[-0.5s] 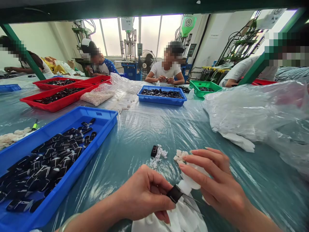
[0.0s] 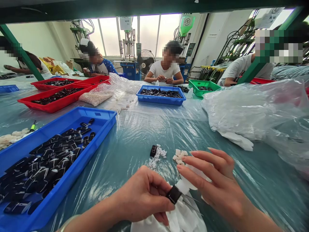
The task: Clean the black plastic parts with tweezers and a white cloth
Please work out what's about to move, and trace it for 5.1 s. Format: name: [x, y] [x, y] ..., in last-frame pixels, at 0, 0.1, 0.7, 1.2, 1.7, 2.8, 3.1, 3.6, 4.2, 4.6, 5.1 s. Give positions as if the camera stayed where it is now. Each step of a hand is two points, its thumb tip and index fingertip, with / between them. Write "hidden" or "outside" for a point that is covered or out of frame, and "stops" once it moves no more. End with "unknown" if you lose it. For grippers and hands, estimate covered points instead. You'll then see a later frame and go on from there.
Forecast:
small black plastic shell: [174, 195] [174, 195] [176, 199] [176, 196] [175, 200] [165, 172] [168, 176] [173, 185] [171, 183] [170, 183] [169, 182]
translucent squeeze bottle: [191, 179] [191, 179] [191, 179] [190, 173] [203, 145] stops
left hand: [175, 209]/[183, 207] [175, 210]/[184, 207] [177, 212]/[183, 210] [179, 210]/[182, 208] [179, 204]/[184, 199] [173, 182]/[174, 175] [175, 185]/[175, 180] [176, 195]/[181, 192] [175, 190]/[181, 194] [172, 189]/[174, 200] [170, 190]/[172, 198]
right hand: [196, 172]/[180, 171] [196, 173]/[180, 171] [193, 173]/[179, 170] [200, 163]/[182, 160] [194, 148]/[196, 142] [182, 170]/[182, 178] [182, 168]/[179, 171] [180, 184]/[172, 181] [178, 183]/[170, 174] [178, 181]/[172, 180] [175, 180]/[168, 178]

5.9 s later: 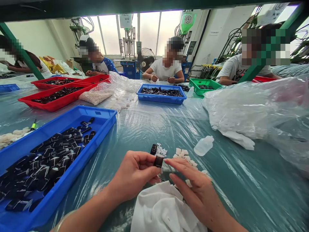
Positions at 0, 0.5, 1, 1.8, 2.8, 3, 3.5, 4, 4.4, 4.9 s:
small black plastic shell: [159, 162] [155, 157] [165, 169] [170, 191] [169, 193] [168, 193] [148, 149] hidden hidden hidden
left hand: [164, 170]/[166, 167] [160, 161]/[162, 162] [170, 176]/[171, 176] [166, 199]/[177, 205] [165, 201]/[174, 210] [162, 200]/[166, 212] [149, 154]/[149, 152] [92, 124]/[96, 122] [148, 147]/[149, 134] [152, 154]/[158, 145]
right hand: [173, 175]/[165, 164] [163, 171]/[159, 178] [172, 166]/[172, 177] [175, 185]/[177, 189] [172, 187]/[170, 191] [172, 188]/[171, 190] [170, 173]/[164, 177] unknown

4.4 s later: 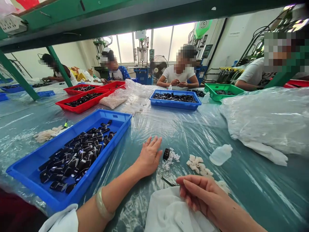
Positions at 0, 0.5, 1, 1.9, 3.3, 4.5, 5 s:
small black plastic shell: [167, 154] [165, 152] [167, 159] [174, 172] [175, 181] [182, 181] [186, 187]
translucent squeeze bottle: [221, 155] [221, 155] [221, 155] [221, 155] [221, 155] [209, 165] [204, 175]
left hand: [161, 150]/[162, 138] [165, 158]/[171, 150] [168, 154]/[169, 153] [179, 165]/[175, 161] [182, 172]/[177, 171] [186, 192]/[182, 169] [189, 202]/[186, 173]
right hand: [181, 180]/[178, 185] [180, 180]/[176, 184] [180, 179]/[176, 185] [218, 155]/[225, 145] [194, 179]/[194, 187] [212, 165]/[203, 150] [218, 170]/[195, 160]

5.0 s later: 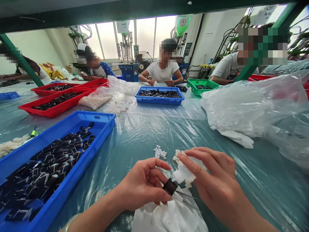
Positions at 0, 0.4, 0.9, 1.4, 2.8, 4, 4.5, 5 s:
small black plastic shell: [170, 187] [171, 189] [172, 190] [171, 191] [172, 194] [173, 197] [174, 198] [172, 194]
translucent squeeze bottle: [186, 171] [187, 174] [188, 175] [188, 176] [190, 179] stops
left hand: [174, 202]/[171, 171] [174, 205]/[172, 173] [175, 206]/[172, 174] [175, 206]/[172, 175] [174, 210]/[171, 177] [176, 213]/[174, 181] [177, 212]/[173, 181] [175, 208]/[171, 177]
right hand: [199, 163]/[178, 157] [198, 165]/[177, 161] [198, 165]/[179, 162] [201, 166]/[179, 164] [198, 171]/[179, 170] [195, 173]/[179, 169] [194, 168]/[179, 167] [196, 167]/[181, 168]

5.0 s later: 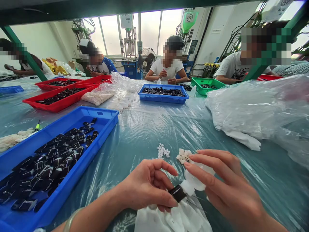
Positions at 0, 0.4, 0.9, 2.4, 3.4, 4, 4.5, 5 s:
small black plastic shell: [178, 193] [173, 178] [164, 163] [162, 161] [168, 172] [172, 176] [175, 183] [175, 184]
translucent squeeze bottle: [196, 178] [195, 165] [212, 144] [210, 145] stops
small off-white insert: hidden hidden hidden hidden hidden [183, 169] [181, 176] [178, 178]
left hand: [181, 207]/[176, 176] [179, 193]/[172, 168] [171, 173]/[164, 158] [168, 168]/[164, 159] [172, 178]/[172, 173] [178, 187]/[174, 178] [180, 191]/[176, 184] [177, 195]/[176, 185]
right hand: [204, 167]/[188, 168] [205, 159]/[190, 153] [206, 143]/[205, 144] [186, 162]/[184, 167] [186, 164]/[178, 162] [185, 170]/[181, 166] [185, 179]/[184, 183] [183, 183]/[178, 186]

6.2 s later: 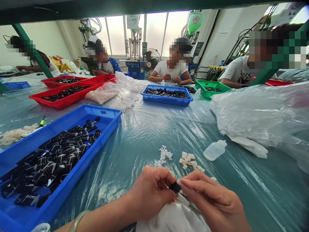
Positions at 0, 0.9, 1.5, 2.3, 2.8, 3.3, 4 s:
small black plastic shell: [175, 187] [174, 186] [176, 188] [156, 155] [163, 164] [166, 169] [176, 185]
left hand: [175, 196]/[176, 193] [176, 196]/[175, 191] [180, 202]/[175, 190] [165, 161]/[159, 158] [170, 172]/[165, 167] [172, 178]/[167, 173] [176, 196]/[177, 189]
right hand: [183, 188]/[179, 190] [184, 189]/[173, 184] [184, 190]/[175, 185] [172, 173]/[163, 170] [168, 172]/[167, 184] [173, 172]/[171, 183] [182, 178]/[181, 183]

